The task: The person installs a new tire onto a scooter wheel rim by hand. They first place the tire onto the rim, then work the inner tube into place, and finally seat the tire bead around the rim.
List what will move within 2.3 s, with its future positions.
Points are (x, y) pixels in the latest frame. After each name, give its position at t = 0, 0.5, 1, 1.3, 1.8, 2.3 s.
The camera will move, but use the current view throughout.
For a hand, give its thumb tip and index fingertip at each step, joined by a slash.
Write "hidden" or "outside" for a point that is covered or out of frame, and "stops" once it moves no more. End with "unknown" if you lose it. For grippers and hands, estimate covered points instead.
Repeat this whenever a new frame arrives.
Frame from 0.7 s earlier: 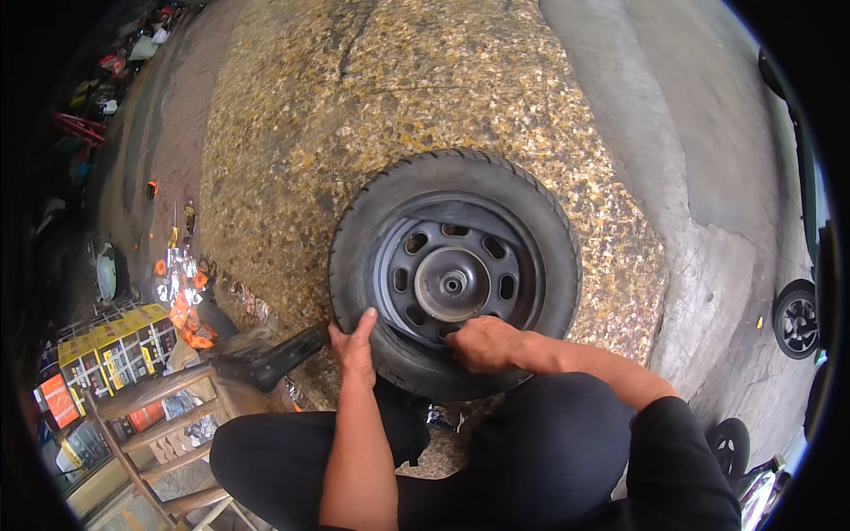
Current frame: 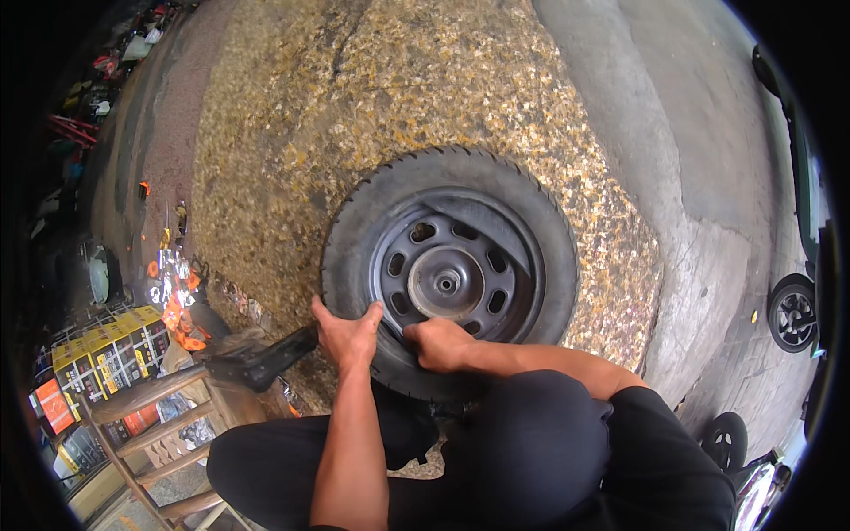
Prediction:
left hand: (377, 305)/(311, 295) (412, 272)/(387, 246) (447, 259)/(406, 223) (451, 262)/(404, 227) stops
right hand: (426, 353)/(412, 347) (498, 241)/(477, 185) (488, 239)/(481, 180) (461, 206)/(440, 144) (437, 200)/(402, 157) (431, 205)/(393, 160)

